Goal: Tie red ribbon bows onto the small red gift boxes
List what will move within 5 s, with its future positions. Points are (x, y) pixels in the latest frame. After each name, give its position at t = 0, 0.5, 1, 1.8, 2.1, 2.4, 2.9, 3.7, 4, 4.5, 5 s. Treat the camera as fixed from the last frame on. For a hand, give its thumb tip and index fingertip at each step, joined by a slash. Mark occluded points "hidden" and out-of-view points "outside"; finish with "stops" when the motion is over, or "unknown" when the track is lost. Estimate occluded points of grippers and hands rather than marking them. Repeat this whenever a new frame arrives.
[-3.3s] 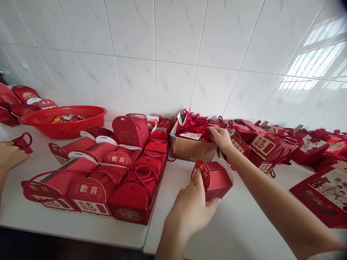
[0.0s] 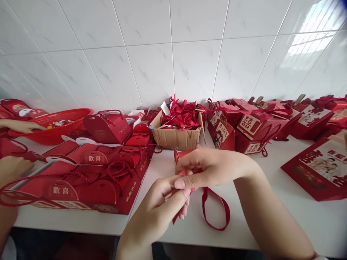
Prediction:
small red gift box: (183, 160) (183, 160) (195, 164) (191, 167) (190, 167) (190, 167) (190, 168) (196, 173) (200, 176) stops
red satin ribbon: (206, 194) (212, 182) (233, 176) (229, 181) (224, 180) (223, 180) stops
left hand: (190, 188)/(187, 211) (185, 168)/(185, 172) (192, 165)/(192, 155) (183, 163)/(187, 161) (183, 164)/(187, 162) (182, 164)/(187, 162) (183, 164)/(188, 162) (189, 169)/(195, 166) (193, 172)/(198, 168) (197, 169)/(199, 164) (191, 162)/(194, 159)
right hand: (179, 192)/(186, 188) (206, 152)/(212, 161) (232, 139)/(227, 140) (220, 156)/(211, 160) (220, 157)/(209, 161) (220, 157)/(211, 163) (220, 158)/(216, 166) (211, 161)/(204, 161) (210, 162)/(197, 153) (208, 163)/(201, 163) (203, 164)/(202, 165)

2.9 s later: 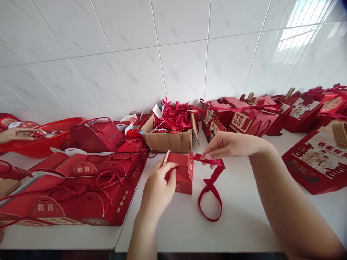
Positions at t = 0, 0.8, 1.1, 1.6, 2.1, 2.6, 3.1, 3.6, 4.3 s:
small red gift box: (181, 173) (187, 178) (190, 181) (194, 182) (190, 183) (188, 182) (188, 183) (189, 185) (186, 185)
red satin ribbon: (210, 183) (209, 184) (211, 188) (210, 186) (209, 186) (208, 188) (211, 190) (212, 191) (181, 168)
left hand: (174, 170)/(180, 166) (180, 174)/(186, 171) (184, 177)/(189, 173) (188, 173)/(190, 168) (179, 168)/(181, 164) (174, 168)/(171, 163) (172, 167)/(168, 163) (175, 169)/(171, 163) (129, 162)/(130, 166)
right hand: (207, 162)/(205, 169) (200, 164)/(193, 165) (199, 166)/(187, 156) (197, 168)/(191, 167) (189, 169)/(191, 169) (190, 149)/(201, 161) (180, 163)/(183, 171) (178, 168)/(185, 176) (214, 171)/(209, 169)

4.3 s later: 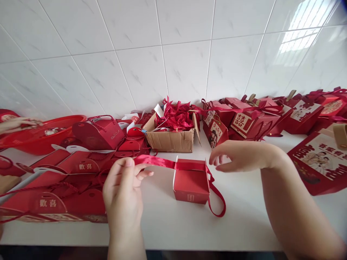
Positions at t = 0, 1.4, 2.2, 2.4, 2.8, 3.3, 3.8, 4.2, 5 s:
small red gift box: (191, 181) (191, 181) (191, 181) (191, 181) (191, 181) (202, 181) (200, 174) stops
red satin ribbon: (184, 166) (176, 167) (180, 168) (179, 169) (184, 169) (204, 162) (201, 157) stops
left hand: (133, 159)/(134, 163) (62, 178)/(69, 175) (71, 175)/(72, 171) (85, 175)/(72, 170) (113, 154)/(98, 152) (169, 106)/(172, 96) (173, 106)/(178, 99) (170, 101)/(171, 90) (180, 98)/(180, 85)

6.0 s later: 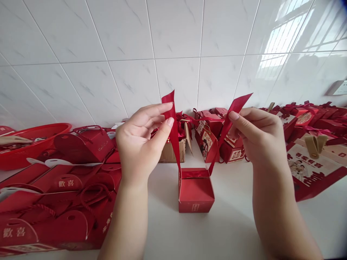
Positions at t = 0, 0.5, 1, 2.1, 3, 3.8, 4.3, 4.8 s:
left hand: (174, 122)/(172, 105) (176, 123)/(173, 104) (175, 122)/(173, 104) (173, 120)/(169, 103) (174, 120)/(170, 106) (185, 126)/(181, 110) (197, 136)/(183, 111) (197, 138)/(189, 116)
right hand: (230, 115)/(231, 126) (230, 114)/(232, 125) (230, 114)/(232, 126) (232, 113)/(233, 125) (228, 115)/(226, 124) (213, 124)/(212, 128) (198, 137)/(198, 143) (201, 138)/(197, 142)

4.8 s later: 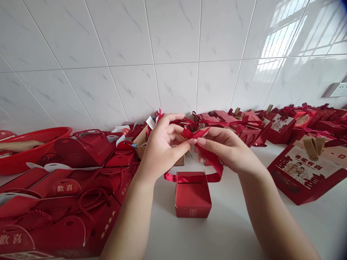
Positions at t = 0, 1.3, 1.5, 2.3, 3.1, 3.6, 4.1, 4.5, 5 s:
small red gift box: (193, 195) (193, 195) (193, 195) (193, 195) (192, 201) (195, 199) (194, 201) (204, 231) (211, 247)
red satin ribbon: (192, 178) (192, 177) (192, 177) (194, 161) (193, 176) (195, 182) (195, 188) (202, 198) (214, 228)
left hand: (195, 141)/(187, 119) (195, 153)/(186, 164) (198, 155)/(185, 169) (168, 159)/(168, 142) (158, 181)/(155, 175) (146, 192)/(140, 189) (138, 197)/(130, 194) (131, 173)/(124, 168) (197, 114)/(197, 110)
right hand: (198, 142)/(195, 146) (201, 155)/(198, 162) (200, 153)/(196, 160) (235, 173)/(231, 178) (241, 194)/(239, 194) (255, 201)/(254, 200) (265, 204)/(264, 200) (284, 173)/(280, 176) (239, 134)/(243, 150)

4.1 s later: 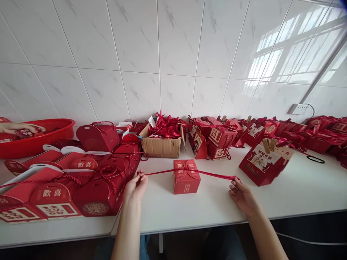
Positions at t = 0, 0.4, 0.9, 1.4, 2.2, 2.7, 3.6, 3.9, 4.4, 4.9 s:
small red gift box: (187, 177) (193, 181) (196, 186) (196, 186) (200, 194) (200, 192) (199, 191) (201, 188) stops
red satin ribbon: (188, 170) (192, 169) (198, 172) (200, 170) (199, 162) (204, 170) (204, 173) stops
left hand: (142, 176)/(137, 173) (142, 153)/(139, 148) (193, 112)/(193, 110) (194, 129)/(190, 126) (206, 185)/(201, 175) (203, 184)/(199, 170) (186, 172)/(179, 183) (179, 169)/(179, 179) (174, 178)/(166, 179) (165, 144)/(163, 144)
right hand: (235, 180)/(235, 180) (242, 153)/(242, 157) (213, 123)/(216, 133) (213, 120)/(213, 127) (207, 125)/(202, 125) (231, 144)/(234, 147) (245, 159)/(247, 162) (244, 162)/(248, 166) (248, 160)/(251, 163) (254, 137)/(251, 141)

